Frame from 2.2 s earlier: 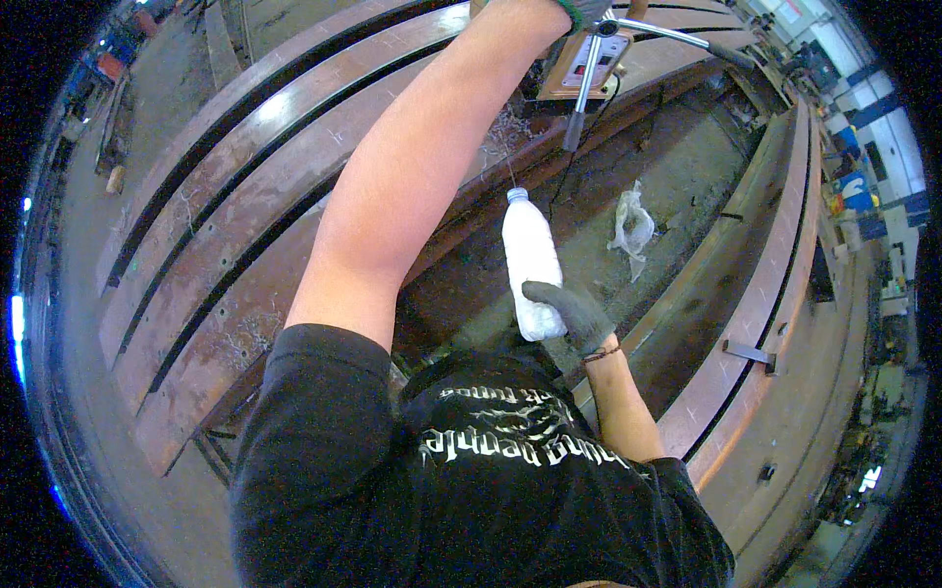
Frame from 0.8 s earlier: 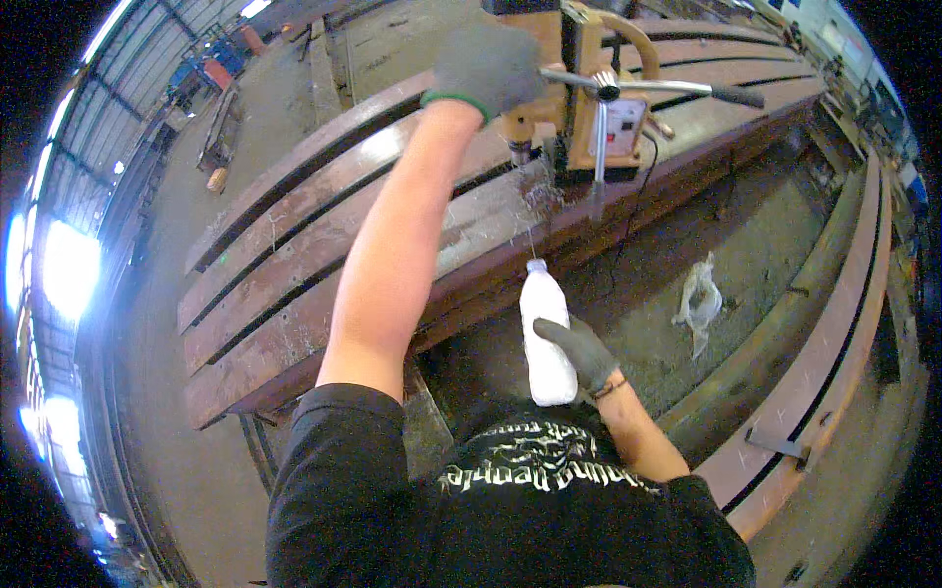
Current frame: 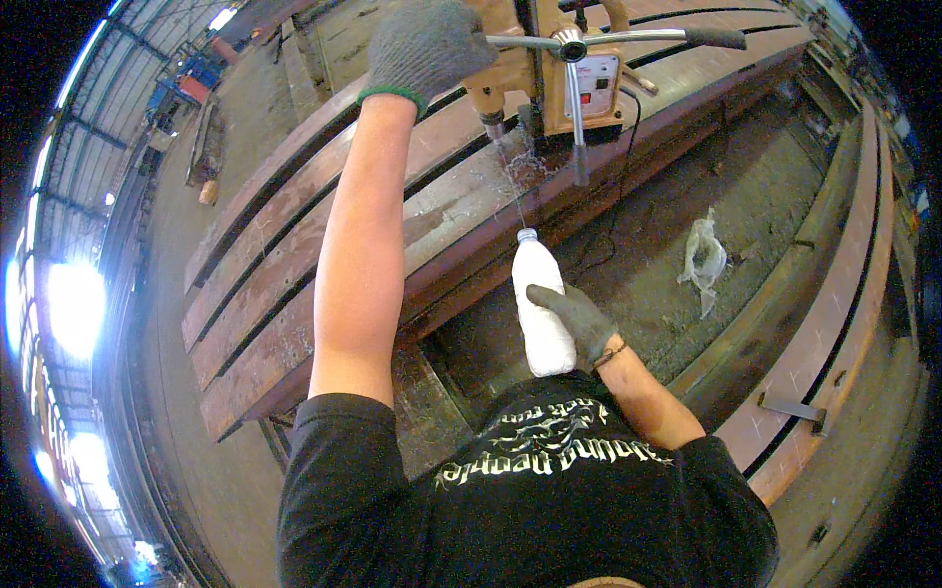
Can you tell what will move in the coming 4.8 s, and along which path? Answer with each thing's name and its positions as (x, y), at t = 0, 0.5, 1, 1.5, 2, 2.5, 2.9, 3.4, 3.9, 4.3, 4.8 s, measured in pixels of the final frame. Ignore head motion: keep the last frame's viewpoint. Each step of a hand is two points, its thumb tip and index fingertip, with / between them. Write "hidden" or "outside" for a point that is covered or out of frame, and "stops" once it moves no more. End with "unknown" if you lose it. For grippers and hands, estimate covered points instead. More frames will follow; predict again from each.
plastic bottle of white liquid: (542, 306) (549, 291) (550, 285) (554, 281) (551, 264) (564, 273) (558, 272) (549, 282) (514, 271) (533, 274) (541, 267)
three-spoke drill feed handle: (571, 49) (588, 88) (594, 104) (585, 82) (567, 47) (558, 49) stops
left hand: (483, 38)/(463, 45) (491, 43)/(468, 38) (499, 46)/(475, 42) (506, 50)/(481, 46) outside (376, 54)/outside (387, 74)/(438, 12) (214, 211)/(237, 149) (522, 261)/(526, 250) (533, 256)/(551, 261) (539, 246)/(559, 253)
right hand: (530, 292)/(524, 294) (534, 272)/(531, 279) (535, 268)/(532, 276) (538, 265)/(536, 269) (539, 249)/(535, 250) (550, 260)/(550, 260) (547, 258)/(545, 259) (533, 264)/(532, 268) (476, 118)/(497, 94) (361, 95)/(380, 82) (387, 114)/(411, 95)

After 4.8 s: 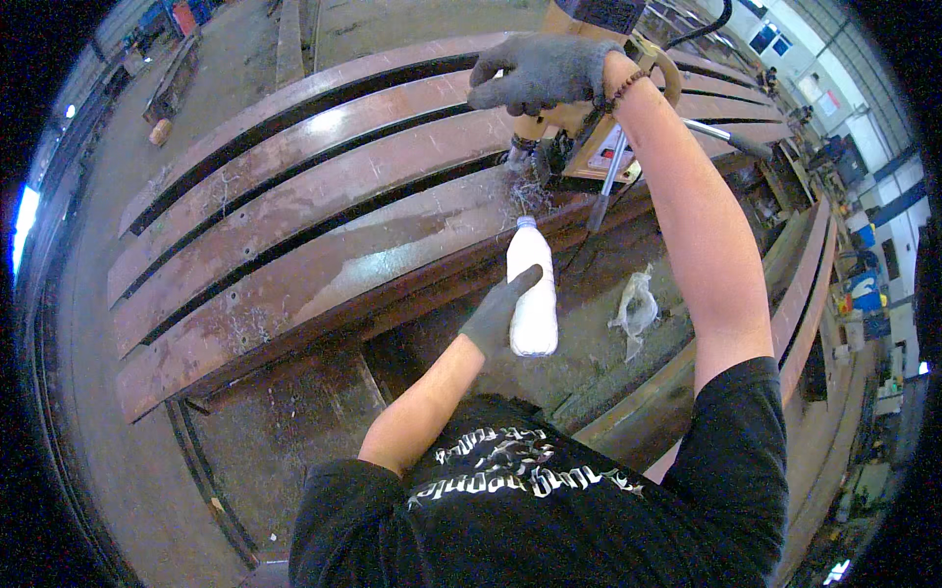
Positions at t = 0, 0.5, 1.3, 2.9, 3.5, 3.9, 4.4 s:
right hand: (471, 105)/(484, 96) (468, 105)/(486, 97) (462, 107)/(482, 95) (455, 114)/(479, 101) (444, 119)/(484, 118) (449, 119)/(490, 120) (451, 121)/(491, 122)

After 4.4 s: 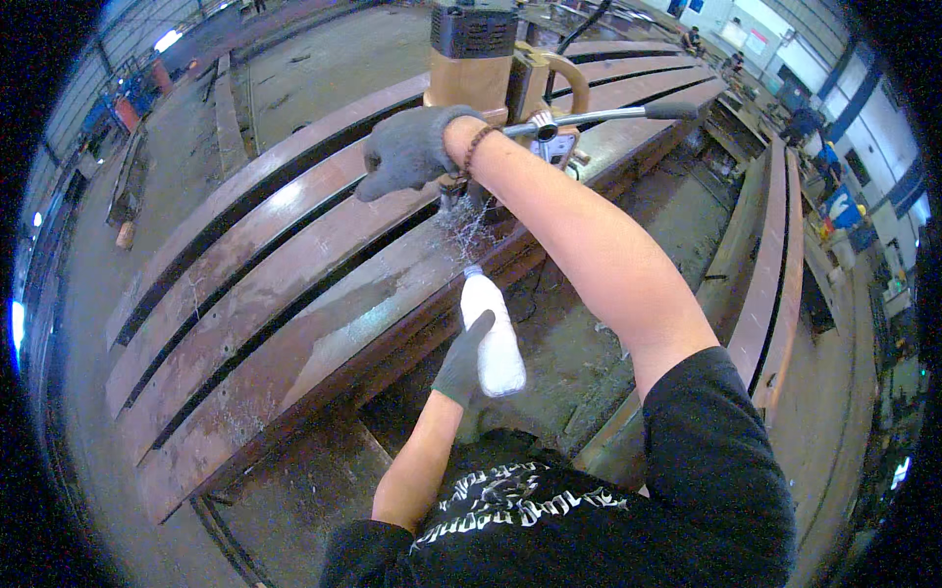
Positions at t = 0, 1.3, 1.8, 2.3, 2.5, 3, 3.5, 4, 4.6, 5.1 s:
right hand: (363, 196)/(405, 183) (354, 208)/(378, 178) (350, 210)/(373, 178) (349, 212)/(368, 181) (351, 211)/(371, 181) (351, 210)/(371, 182) (353, 211)/(372, 179) (350, 213)/(366, 184) (354, 217)/(366, 188) (348, 214)/(360, 189)

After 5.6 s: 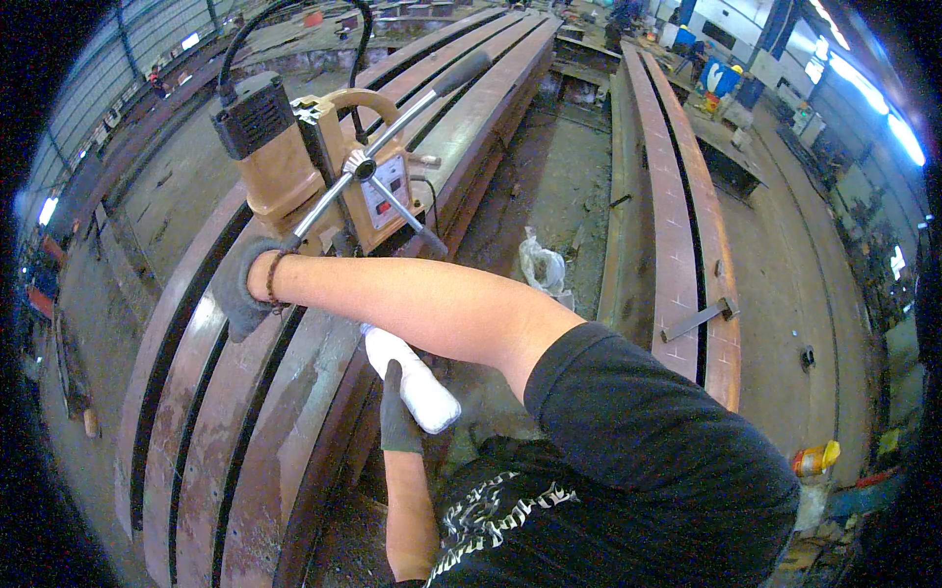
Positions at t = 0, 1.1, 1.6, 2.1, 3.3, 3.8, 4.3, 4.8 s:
right hand: (241, 338)/(242, 306) (242, 329)/(256, 294) (244, 328)/(252, 298) (240, 331)/(246, 301) (248, 336)/(259, 300) (248, 337)/(256, 307) (246, 336)/(251, 307) (247, 338)/(267, 305)

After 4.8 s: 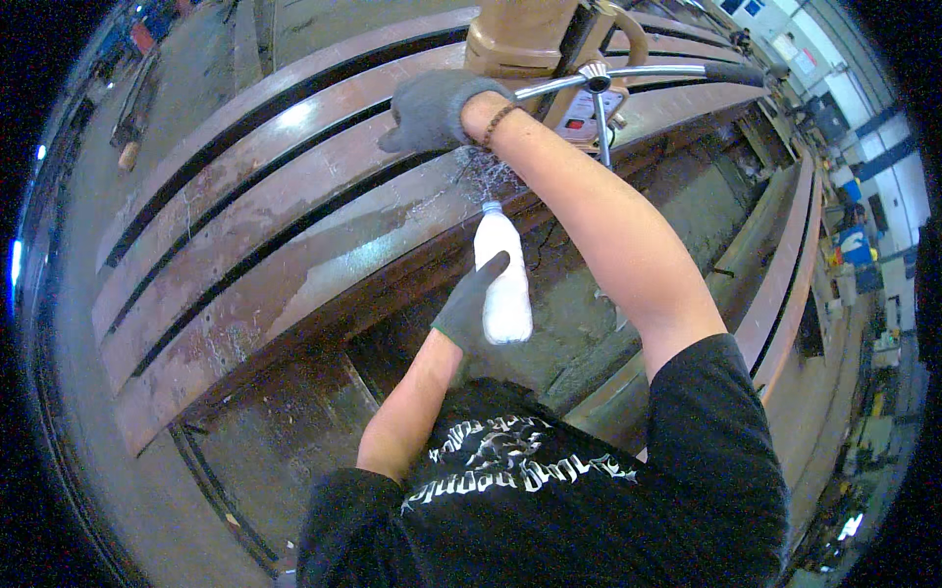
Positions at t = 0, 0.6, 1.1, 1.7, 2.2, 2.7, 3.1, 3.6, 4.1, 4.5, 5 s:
plastic bottle of white liquid: (502, 276) (504, 274) (502, 273) (488, 276) (306, 229) (287, 246) (276, 264) (303, 243) stops
three-spoke drill feed handle: (598, 81) (598, 80) (598, 79) (600, 82) (614, 85) (564, 86) (538, 88) (540, 88) (561, 85) (568, 84) (573, 81)
small straw hand brush: (623, 111) (623, 111) (623, 111) (623, 111) (623, 111) (623, 111) (623, 111) (623, 111) (617, 103) (589, 191) (553, 169)
left hand: (505, 257)/(519, 264) (507, 255)/(519, 263) (508, 253)/(520, 263) (499, 262)/(501, 259) (333, 224)/(285, 213) (326, 237)/(275, 236) (318, 258)/(270, 263) (420, 135)/(423, 118) (434, 113)/(417, 107) (441, 134)/(421, 129) (609, 203)/(590, 176)
right hand: (382, 141)/(419, 126) (385, 143)/(419, 127) (386, 143)/(418, 126) (388, 138)/(418, 121) (737, 95)/(748, 90) (563, 159)/(566, 147) (568, 152)/(567, 122) (584, 138)/(577, 138) (608, 121)/(608, 125) (620, 183)/(610, 163) (605, 187)/(593, 174)

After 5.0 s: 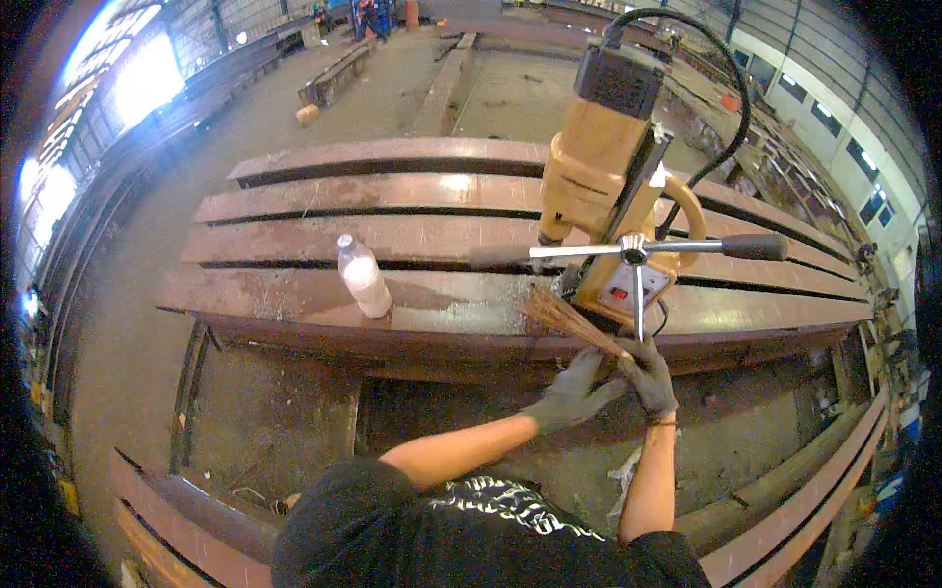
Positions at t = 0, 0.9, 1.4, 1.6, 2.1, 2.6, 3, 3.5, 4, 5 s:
three-spoke drill feed handle: (634, 253) (644, 252) (644, 250) (651, 253) stops
small straw hand brush: (577, 325) (510, 268) (515, 276) (524, 306) (480, 279) (519, 298) (495, 369) (532, 411) (521, 281) (514, 354)
left hand: (614, 376)/(612, 346) (518, 304)/(511, 286) (509, 301)/(505, 288) (514, 316)/(517, 298) (476, 306)/(474, 297) (509, 326)/(518, 304) (471, 378)/(486, 368) (501, 428)/(522, 412) (515, 291)/(522, 282) (488, 390)/(498, 374)
right hand: (620, 361)/(618, 346) (590, 328)/(591, 331) (595, 327)/(595, 333) (599, 328)/(602, 331) (608, 328)/(610, 331) (610, 328)/(615, 336) (610, 330)/(616, 336) (612, 329)/(618, 337) (609, 327)/(617, 335) (611, 335)/(619, 342)

